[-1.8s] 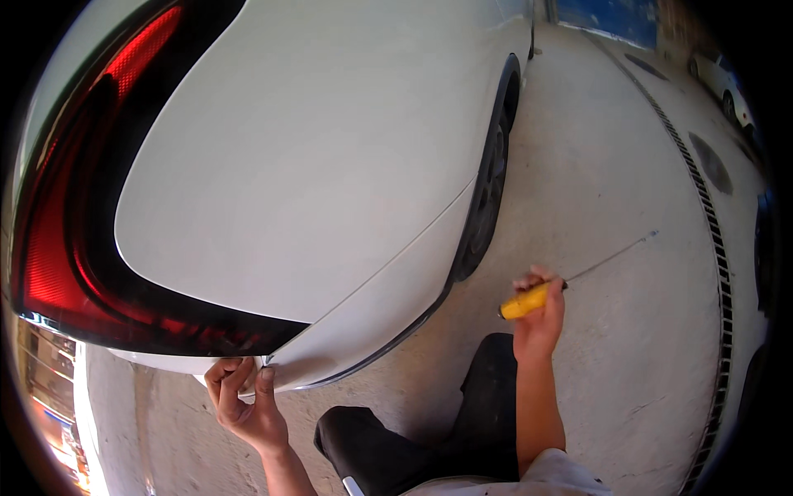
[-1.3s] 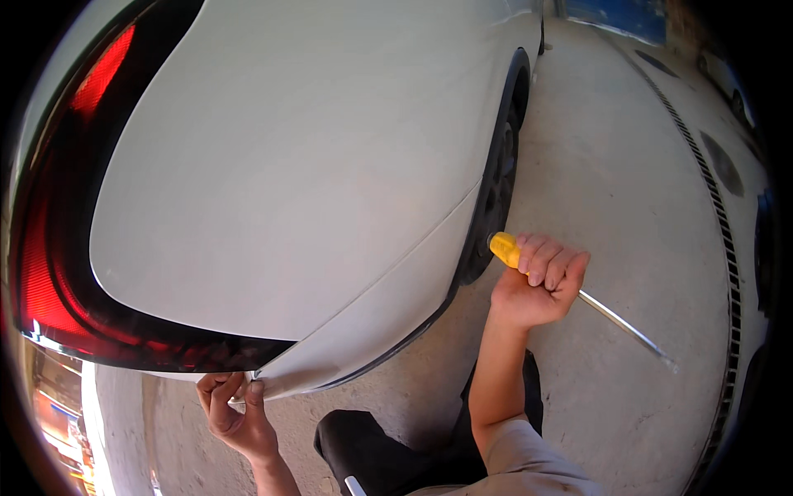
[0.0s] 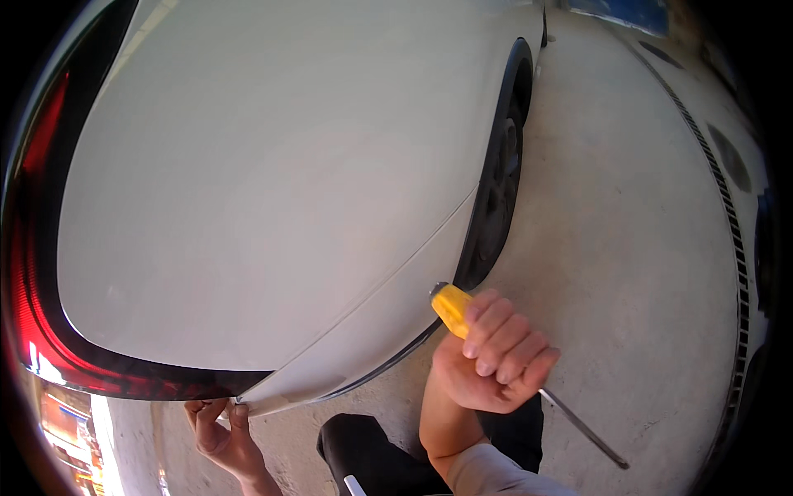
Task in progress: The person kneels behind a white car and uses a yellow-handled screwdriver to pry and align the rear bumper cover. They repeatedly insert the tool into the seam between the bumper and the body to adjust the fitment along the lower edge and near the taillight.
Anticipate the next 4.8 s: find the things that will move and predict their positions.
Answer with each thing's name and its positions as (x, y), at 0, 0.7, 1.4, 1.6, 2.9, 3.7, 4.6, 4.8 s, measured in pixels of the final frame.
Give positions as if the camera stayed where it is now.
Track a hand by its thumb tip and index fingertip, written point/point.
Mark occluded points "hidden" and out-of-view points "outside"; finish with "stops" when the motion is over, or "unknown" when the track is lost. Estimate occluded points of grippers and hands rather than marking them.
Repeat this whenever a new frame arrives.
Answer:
yellow-handled screwdriver: (543, 392) (441, 397) (335, 368) (334, 370) (319, 380) (318, 387) (319, 399) (314, 402)
left hand: (240, 401)/(226, 400) (253, 398)/(239, 396) (275, 386)/(251, 377) (278, 386)/(255, 379) (280, 400)/(255, 387) (274, 400)/(249, 389) (284, 406)/(247, 388) (283, 407)/(246, 389)
right hand: (554, 352)/(506, 371) (460, 370)/(421, 380) (292, 368)/(305, 379) (292, 369)/(306, 379) (288, 371)/(312, 381) (292, 376)/(306, 388) (298, 381)/(309, 393) (295, 383)/(305, 395)

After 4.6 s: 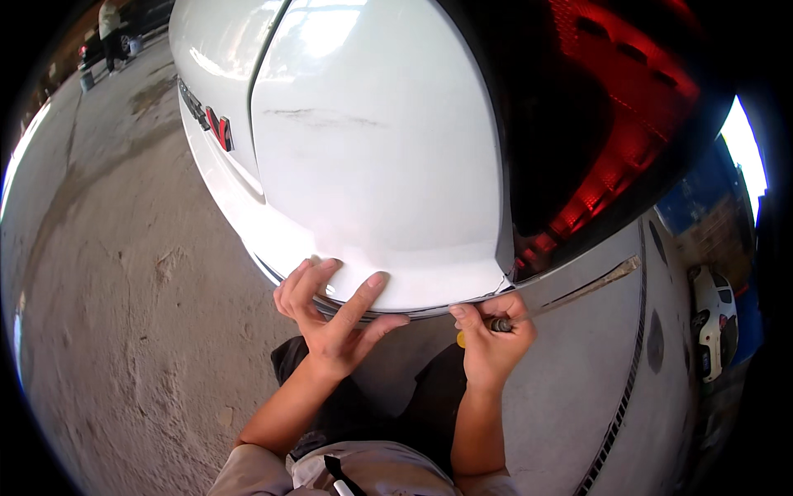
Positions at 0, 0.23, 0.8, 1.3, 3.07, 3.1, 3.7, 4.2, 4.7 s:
yellow-handled screwdriver: (508, 324) (509, 325) (517, 317) (514, 315) (492, 298) (492, 297) (507, 316) (511, 354) (404, 383)
left hand: (402, 322)/(371, 278) (404, 323)/(373, 281) (372, 322)/(323, 261) (407, 334)/(390, 289) (409, 317)/(417, 284) (411, 319)/(420, 284) (391, 313)/(401, 278) (381, 309)/(398, 280) (397, 350)/(392, 331)
right hand: (457, 299)/(482, 316) (459, 300)/(483, 316) (461, 298)/(485, 315) (456, 297)/(480, 313) (441, 289)/(460, 305) (442, 288)/(460, 304) (479, 301)/(476, 296) (542, 340)/(477, 324) (399, 399)/(391, 413)

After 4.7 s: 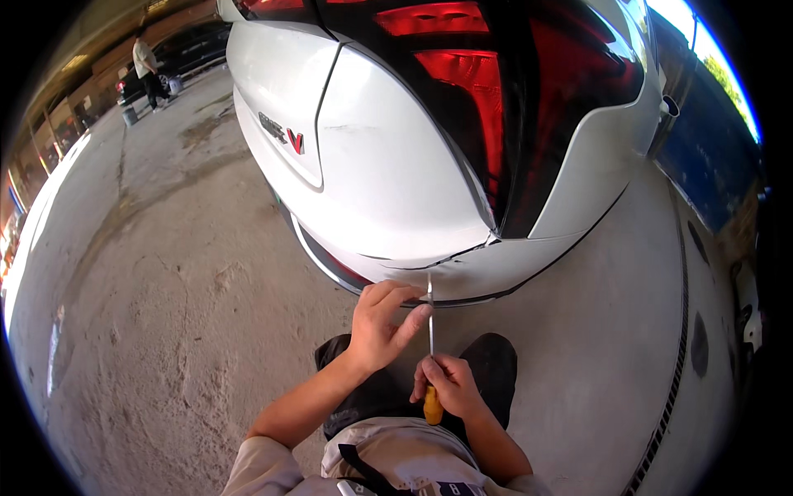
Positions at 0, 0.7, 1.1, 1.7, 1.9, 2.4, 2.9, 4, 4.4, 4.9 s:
yellow-handled screwdriver: (431, 350) (391, 359) (379, 358) (451, 341) (474, 336) (516, 336) (522, 350) (540, 368) (504, 355) (529, 366)
left hand: (421, 309)/(417, 293) (431, 288)/(424, 308) (427, 289)/(418, 309) (445, 262)/(438, 251) (442, 262)/(435, 250) (439, 266)/(438, 250) (467, 283)/(479, 246) (500, 312)/(481, 320) (500, 332)/(495, 329) (460, 283)/(458, 253)
right hand: (426, 363)/(419, 379) (397, 350)/(365, 366) (384, 348)/(351, 369) (451, 350)/(423, 359) (479, 344)/(454, 341) (517, 347)/(504, 327) (520, 359)/(509, 339) (538, 376)/(529, 358) (511, 374)/(505, 353) (521, 384)/(534, 356)

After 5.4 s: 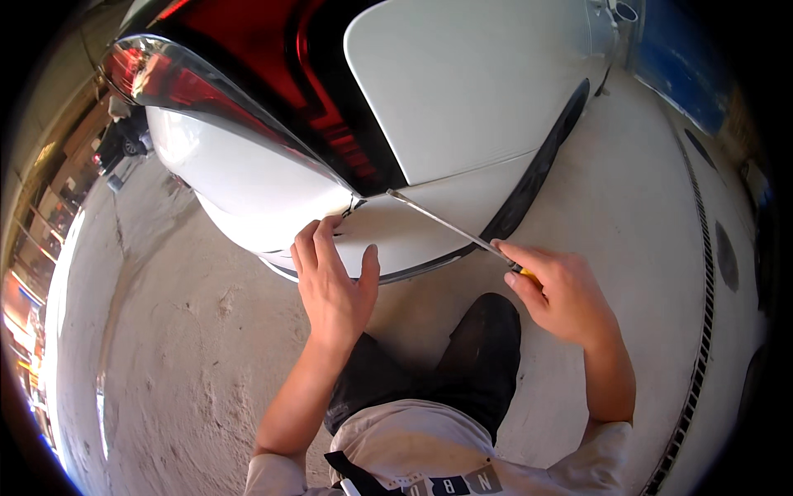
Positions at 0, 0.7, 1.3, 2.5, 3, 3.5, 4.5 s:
yellow-handled screwdriver: (493, 250) (513, 176) (516, 137) (490, 115) (513, 163) (522, 183) (482, 140)
left hand: (365, 251)/(338, 219) (344, 254)/(334, 233) (353, 247)/(341, 227) (344, 259)/(342, 235) (338, 247)/(337, 231) (338, 245)/(336, 227) (344, 261)/(342, 232)
right hand: (511, 276)/(499, 245) (539, 179)/(532, 166) (549, 126)/(535, 128) (512, 93)/(503, 102) (561, 157)/(515, 142) (566, 179)/(529, 168) (529, 121)/(512, 118)

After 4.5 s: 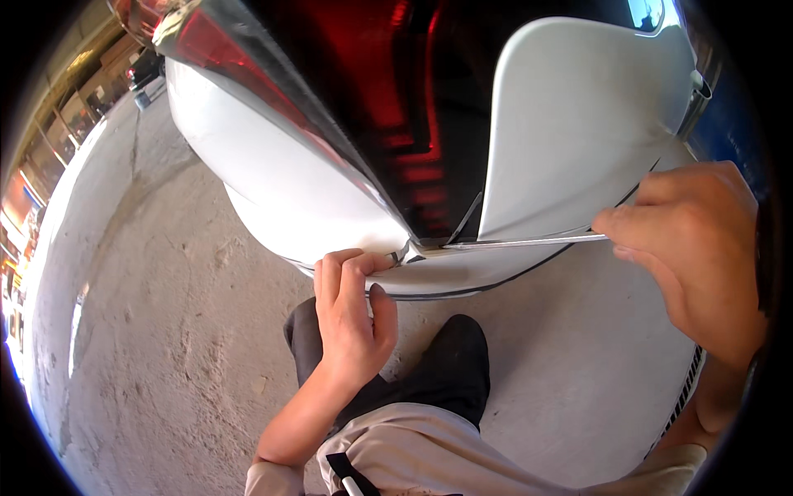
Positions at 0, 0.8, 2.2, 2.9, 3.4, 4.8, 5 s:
yellow-handled screwdriver: (585, 237) (610, 222) (648, 321) (606, 245) (590, 236) (592, 249) (586, 222)
left hand: (371, 293)/(380, 265) (397, 280)/(386, 255) (387, 296)/(385, 262) (384, 301)/(384, 267) stops
right hand: (642, 244)/(627, 229) (647, 288)/(625, 261) (740, 337)/(747, 277) unknown

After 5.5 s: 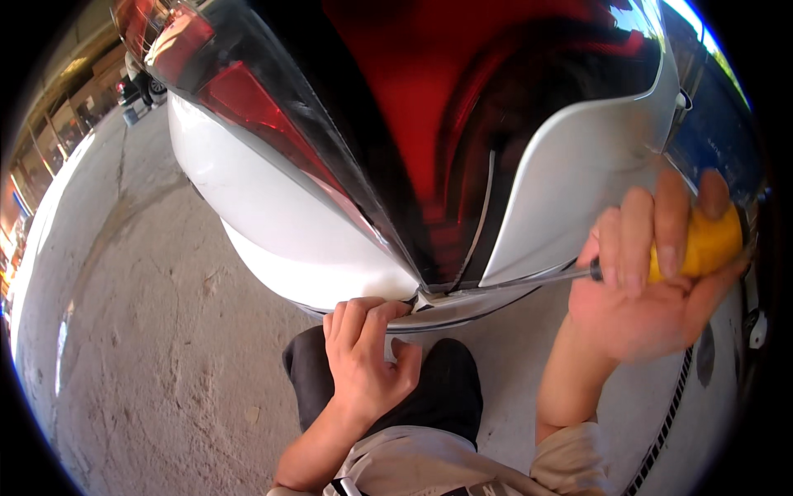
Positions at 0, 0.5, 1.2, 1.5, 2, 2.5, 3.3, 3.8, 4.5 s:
yellow-handled screwdriver: (582, 272) (587, 314) (596, 269) (592, 329) (579, 356) (595, 348) (622, 355) (616, 355) (693, 383)
left hand: (394, 344)/(402, 309) (389, 347)/(396, 312) (388, 345)/(402, 307) (388, 346)/(402, 308) (393, 342)/(401, 309) (399, 345)/(404, 316) (403, 336)/(382, 315) (438, 317)/(382, 282) (410, 308)/(367, 286)
right hand: (741, 254)/(708, 189) (736, 339)/(703, 313) (721, 258)/(690, 247) (699, 378)/(673, 374) (694, 433)/(664, 401) (698, 437)/(665, 407) (703, 444)/(677, 409) (711, 431)/(685, 396) unknown

